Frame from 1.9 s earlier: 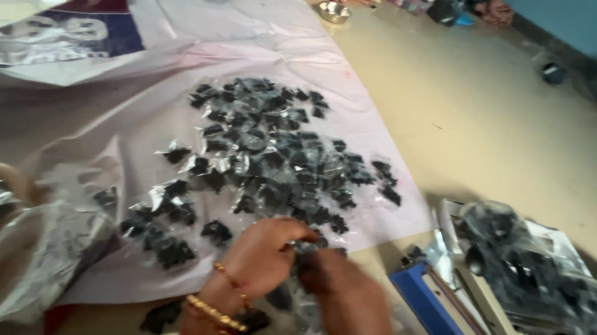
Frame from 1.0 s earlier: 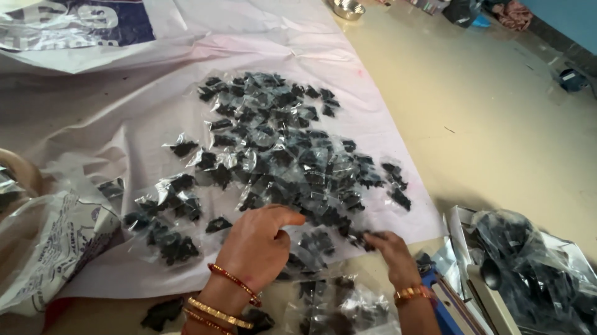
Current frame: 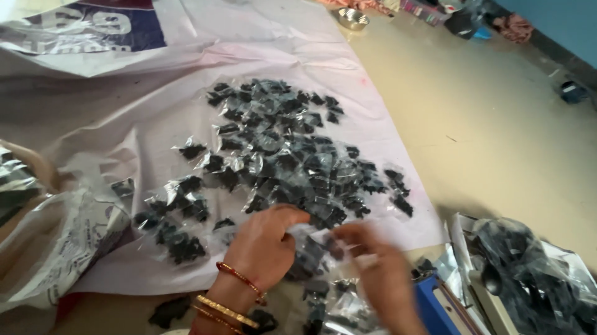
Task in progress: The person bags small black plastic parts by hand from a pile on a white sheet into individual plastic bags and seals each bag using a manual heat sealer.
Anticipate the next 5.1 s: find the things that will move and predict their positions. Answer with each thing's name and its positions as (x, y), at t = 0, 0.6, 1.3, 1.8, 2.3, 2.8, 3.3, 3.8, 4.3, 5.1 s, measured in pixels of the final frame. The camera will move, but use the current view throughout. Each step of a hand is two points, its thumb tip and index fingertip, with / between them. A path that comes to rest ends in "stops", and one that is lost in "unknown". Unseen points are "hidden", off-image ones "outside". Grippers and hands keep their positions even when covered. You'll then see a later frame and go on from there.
clear plastic bag of black-part packets: (304, 256) (297, 251) (299, 254) (284, 297) (293, 263) (295, 265) (294, 264) (299, 263) (295, 262) (293, 261)
empty clear plastic bag: hidden hidden hidden hidden (357, 319) (363, 304) (397, 230) (402, 245) stops
small packet of black parts: hidden (358, 240) (385, 228) hidden hidden hidden hidden hidden hidden hidden
small packet of black parts: hidden hidden hidden hidden hidden hidden hidden (374, 314) (382, 278) hidden
left hand: (288, 239)/(307, 222) (272, 226)/(287, 209) (278, 229)/(295, 214) (295, 251)/(319, 237) (282, 237)/(302, 222) (281, 236)/(301, 222) (279, 236)/(299, 221) (283, 233)/(303, 218) (280, 233)/(301, 219) (278, 230)/(298, 216)
right hand: (344, 251)/(340, 234) (355, 252)/(358, 238) (394, 237)/(376, 236) (291, 257)/(290, 248) (379, 275)/(375, 258) (405, 306)/(408, 305) (424, 239)/(423, 238) (389, 271)/(382, 252) (388, 272)/(390, 268) (316, 330)/(311, 319)

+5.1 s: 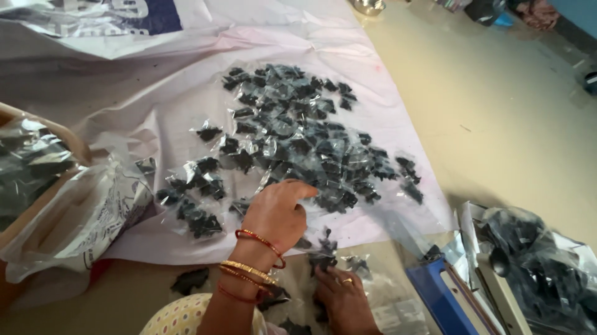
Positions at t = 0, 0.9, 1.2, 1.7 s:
clear plastic bag of black-part packets: (307, 234) (323, 242) (336, 264) outside
left hand: (294, 205)/(313, 193) (313, 223)/(342, 216) (335, 245)/(365, 231) outside/(511, 296)
right hand: (324, 303)/(320, 293) (339, 243)/(338, 217) (333, 296)/(346, 267) outside

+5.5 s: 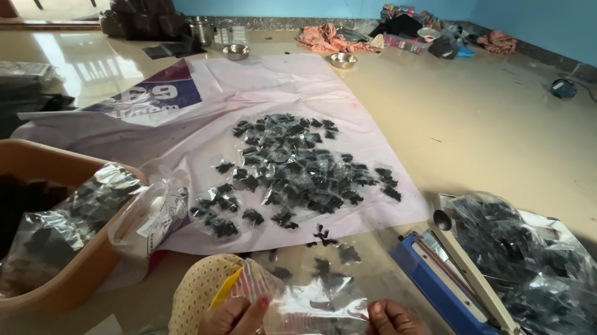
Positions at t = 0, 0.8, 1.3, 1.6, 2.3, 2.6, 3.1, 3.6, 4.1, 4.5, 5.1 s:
clear plastic bag for packets: (317, 307) (321, 313) (354, 314) (361, 310) (349, 221) (348, 256) (307, 184) (296, 179) (301, 179) (296, 180) (284, 172)
left hand: (262, 305)/(250, 321) (298, 312)/(282, 314) (342, 314)/(341, 302) (339, 311)/(340, 297) (340, 273)/(365, 249) (341, 302)/(362, 288) (282, 183)/(289, 153) (276, 185)/(280, 158) (281, 185)/(292, 163) (277, 186)/(286, 163) (264, 178)/(264, 153)
right hand: (374, 305)/(370, 310) (336, 326)/(336, 325) unknown

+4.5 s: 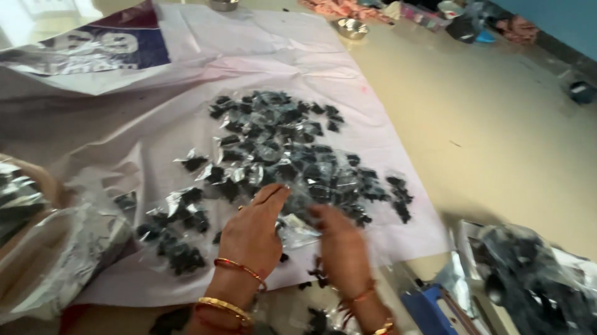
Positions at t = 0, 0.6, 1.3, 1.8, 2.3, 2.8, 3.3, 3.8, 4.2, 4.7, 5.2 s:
clear plastic bag for packets: (297, 219) (279, 205) (302, 223) (311, 240) (291, 209) (274, 206) (294, 213) (295, 218) (244, 199) stops
small packet of black parts: hidden (319, 231) (400, 261) (331, 235) hidden hidden hidden hidden hidden hidden hidden
small packet of black parts: hidden hidden hidden hidden (352, 260) (357, 262) (365, 217) hidden hidden hidden hidden
left hand: (265, 226)/(284, 189) (246, 213)/(251, 169) (272, 225)/(288, 189) (294, 241)/(327, 207) (264, 219)/(268, 171) (250, 216)/(248, 161) (265, 223)/(274, 176) (284, 228)/(293, 182) (218, 207)/(206, 156) (219, 203)/(206, 156) (222, 207)/(211, 154)
right hand: (327, 231)/(315, 211) (317, 247)/(321, 220) (420, 257)/(397, 245) (326, 224)/(327, 218) (340, 230)/(338, 220) (367, 249)/(363, 246) (377, 228)/(379, 222) (289, 220)/(307, 188) (304, 223)/(308, 201) (321, 246)/(320, 234) (350, 230)/(350, 229)

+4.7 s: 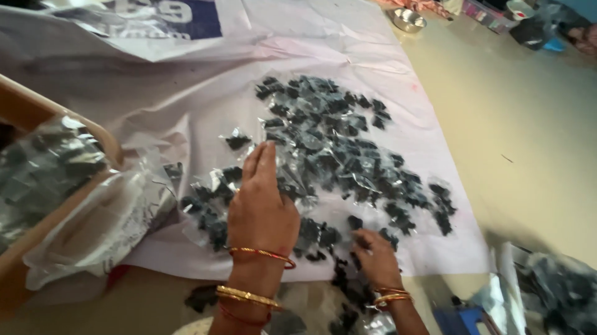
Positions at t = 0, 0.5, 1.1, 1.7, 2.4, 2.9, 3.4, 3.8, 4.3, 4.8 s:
clear plastic bag for packets: (294, 191) (300, 190) (300, 190) (324, 211) (260, 187) (249, 190) (253, 184) (257, 188) (299, 204) (320, 210)
small packet of black parts: (384, 240) (388, 239) (410, 258) (410, 258) (410, 258) (410, 258) (410, 258) (410, 258) (410, 258) hidden
small packet of black parts: hidden hidden hidden hidden (309, 196) (303, 212) hidden hidden hidden hidden
small packet of black parts: hidden hidden hidden hidden hidden hidden (310, 193) (311, 189) (300, 205) hidden
small packet of black parts: hidden hidden hidden hidden hidden hidden hidden hidden (410, 227) (399, 208)
left hand: (272, 193)/(265, 143) (275, 197)/(270, 142) (278, 196)/(273, 147) (313, 221)/(339, 173) (243, 195)/(232, 133) (237, 199)/(218, 134) (239, 194)/(226, 137) (239, 200)/(231, 139) (285, 220)/(291, 156) (292, 223)/(306, 159)
right hand: (354, 247)/(354, 234) (385, 235)/(385, 234) (349, 233)/(354, 231) (319, 216)/(320, 203) (328, 206)/(328, 188) (313, 211)/(309, 212) (278, 216)/(297, 197) (304, 194)/(309, 192) (307, 206)/(310, 196) (394, 197)/(407, 200)

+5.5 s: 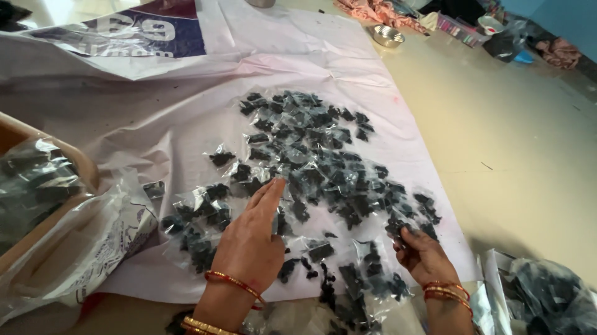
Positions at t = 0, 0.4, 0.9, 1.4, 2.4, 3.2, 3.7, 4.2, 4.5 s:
clear plastic bag for packets: (297, 223) (298, 227) (310, 239) (357, 275) outside outside stops
small packet of black parts: (401, 230) (365, 243) (338, 242) hidden hidden hidden hidden hidden hidden
left hand: (269, 239)/(279, 176) (270, 239)/(279, 177) (286, 245)/(304, 192) (347, 288)/(364, 224) (388, 299)/(377, 254) (311, 235)/(306, 217) unknown
right hand: (404, 229)/(402, 232) (363, 243)/(366, 242) (344, 240)/(341, 232) (370, 291)/(382, 251) outside outside outside outside outside

